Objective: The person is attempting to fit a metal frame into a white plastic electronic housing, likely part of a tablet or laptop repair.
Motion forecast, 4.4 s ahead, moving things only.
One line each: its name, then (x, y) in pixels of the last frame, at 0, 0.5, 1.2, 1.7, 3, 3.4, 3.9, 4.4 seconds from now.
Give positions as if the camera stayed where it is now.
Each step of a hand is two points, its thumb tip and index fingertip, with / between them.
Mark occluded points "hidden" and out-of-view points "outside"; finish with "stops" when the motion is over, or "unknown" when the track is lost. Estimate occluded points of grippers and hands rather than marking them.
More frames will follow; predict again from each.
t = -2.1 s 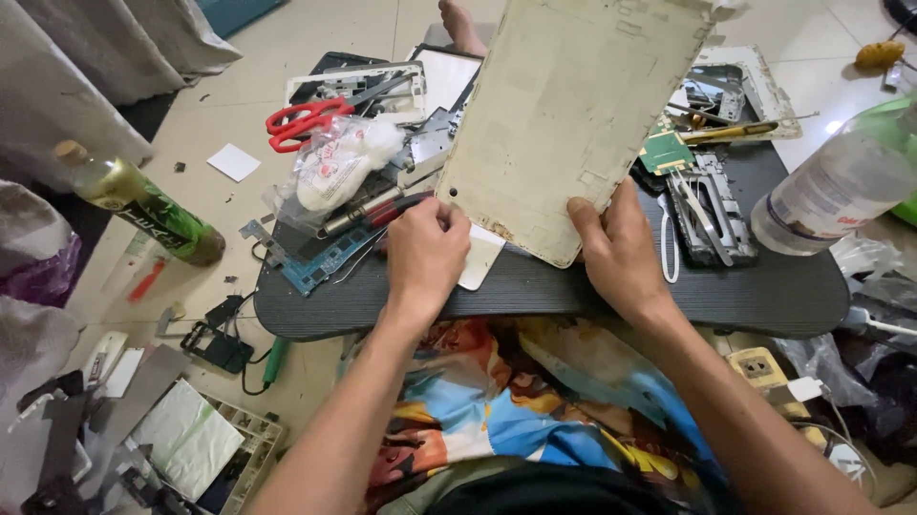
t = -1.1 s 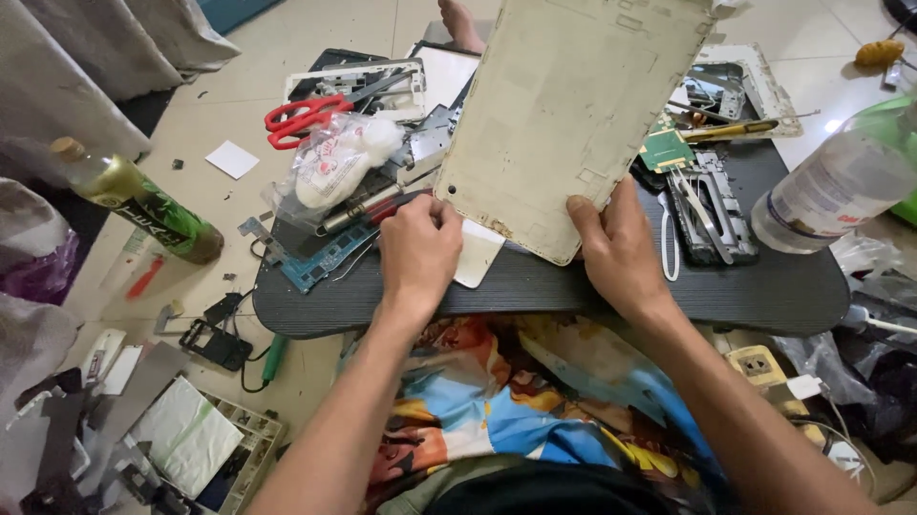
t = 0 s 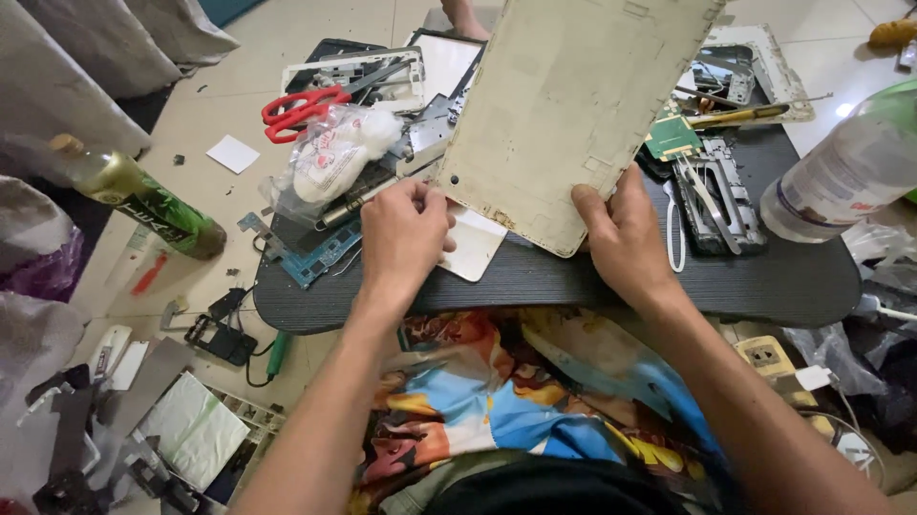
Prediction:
white tablet back cover: (573, 97) (568, 100) (589, 90) (501, 254) (536, 271) stops
small metal blade: hidden hidden hidden hidden (463, 213) (471, 231) (462, 212) (461, 207)
left hand: (439, 199)/(452, 214) (443, 207)/(452, 228) (451, 210)/(464, 230) (382, 206)/(396, 217) (453, 212)/(460, 227) (468, 236)/(468, 249) (455, 216)/(458, 228) (457, 211)/(453, 222)
right hand: (585, 186)/(592, 169) (582, 191)/(592, 166) (594, 187)/(600, 157) (578, 206)/(566, 184) (528, 215)/(541, 184) (531, 215)/(542, 181) (528, 216)/(536, 184) (526, 219)/(534, 186)

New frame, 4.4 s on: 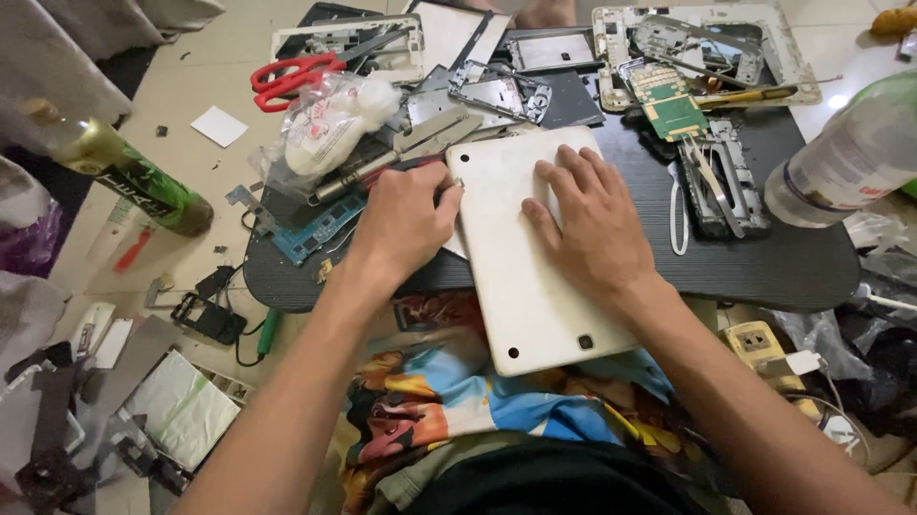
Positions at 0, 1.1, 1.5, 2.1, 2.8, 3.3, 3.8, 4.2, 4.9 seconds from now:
white tablet back cover: (545, 246) (538, 265) stops
silver phone frame: (500, 94) (495, 93) (540, 101) (535, 191) (529, 212) (521, 212) (481, 239) (457, 232) (457, 233)
small metal blade: (458, 183) (433, 182) (437, 183) (443, 186) (450, 191) (456, 195) (470, 190) (481, 186) (489, 198)
silver metal plate: (463, 106) (463, 106) (459, 79) stops
left hand: (454, 188)/(450, 199) (437, 194)/(437, 203) (437, 192)/(443, 204) (438, 196)/(446, 205) (443, 202)/(453, 208) (450, 204)/(458, 209) (439, 191)/(451, 195) (483, 193)/(480, 203) (485, 206)/(485, 218)
right hand: (525, 197)/(533, 163) (501, 122)/(530, 67) (521, 121)/(561, 103) (558, 177)/(577, 157) (510, 235)/(523, 176) (496, 226)/(528, 175) (520, 196)/(536, 193) (500, 224)/(524, 236) (484, 263)/(513, 208)

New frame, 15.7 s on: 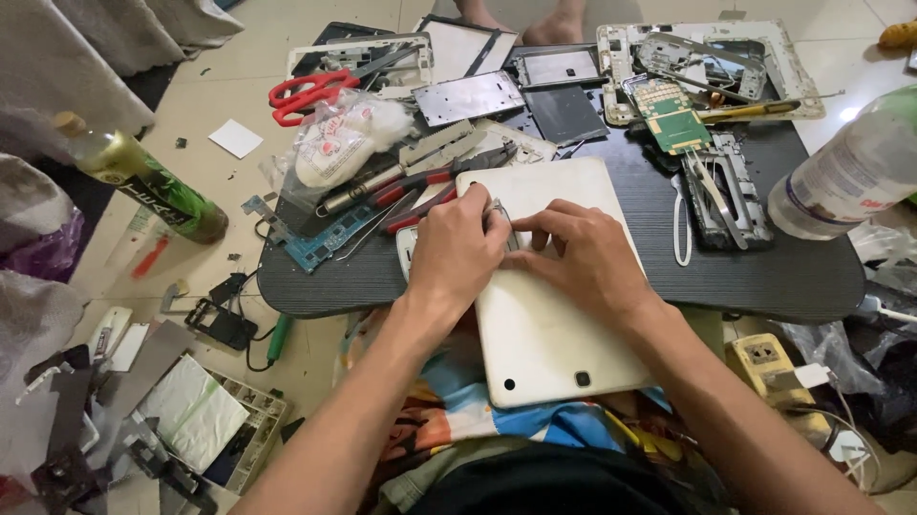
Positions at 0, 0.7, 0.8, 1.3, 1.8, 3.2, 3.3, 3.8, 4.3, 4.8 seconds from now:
white tablet back cover: (550, 279) (550, 279) (550, 279) (550, 279) (550, 279) (550, 279) (552, 275) (562, 266) (534, 287) (529, 290)
silver phone frame: (458, 248) (457, 245) (457, 245) (457, 246) (457, 244) (458, 245) (462, 241) (464, 238) (488, 241) (482, 243)
small metal blade: (494, 205) (491, 199) (495, 204) (494, 205) (494, 203) (497, 211) (485, 204) (460, 194) (475, 188) (481, 194)
left hand: (493, 215)/(488, 220) (489, 209)/(487, 217) (495, 214)/(489, 223) (493, 216)/(487, 225) (493, 212)/(491, 222) (498, 219)/(490, 230) (487, 209)/(480, 224) (461, 200)/(461, 214) (479, 198)/(496, 220) (476, 197)/(483, 215)
right hand: (514, 251)/(515, 225) (509, 249)/(514, 222) (511, 252)/(516, 223) (511, 250)/(514, 224) (514, 251)/(516, 224) (514, 252)/(517, 226) (514, 245)/(516, 221) (482, 221)/(513, 205) (527, 206)/(518, 201) (525, 208)/(512, 212)

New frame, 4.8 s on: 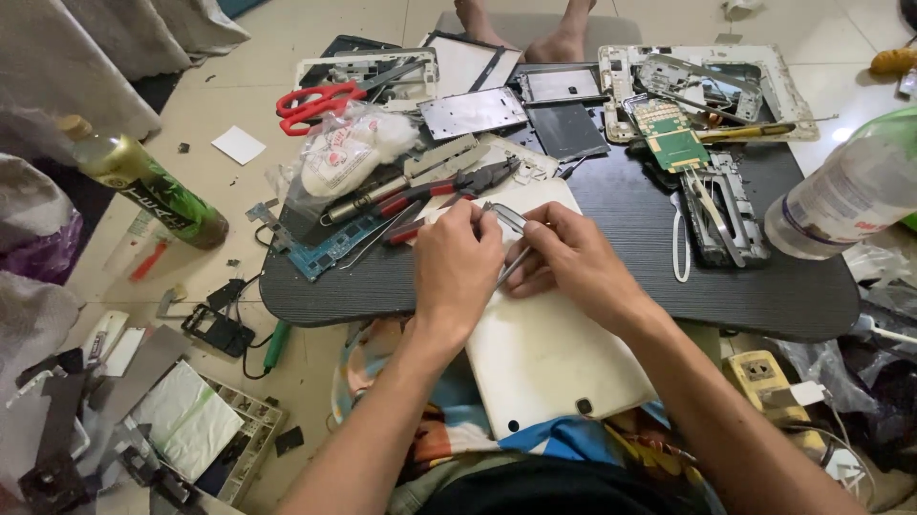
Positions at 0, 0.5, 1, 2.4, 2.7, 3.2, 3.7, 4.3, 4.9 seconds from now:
silver phone frame: (486, 255) (493, 252) (486, 249) (487, 249) (484, 249) (487, 252) (490, 254) (492, 253) (507, 266)
small metal blade: (486, 207) (493, 209) (488, 199) (485, 201) (481, 200) (483, 204) (492, 213) (506, 220) (464, 228)
left hand: (481, 210)/(487, 227) (500, 221)/(497, 236) (487, 204)/(489, 224) (488, 211)/(491, 231) (483, 206)/(488, 226) (491, 213)/(485, 234) (502, 224)/(491, 242) (511, 229)/(504, 247) (466, 235)/(474, 242)
right hand: (529, 222)/(516, 225) (536, 217)/(514, 222) (534, 220)/(514, 224) (535, 221)/(514, 222) (531, 223)/(512, 224) (528, 229)/(513, 228) (533, 227)/(513, 224) (531, 224)/(510, 224) (562, 209)/(534, 206)

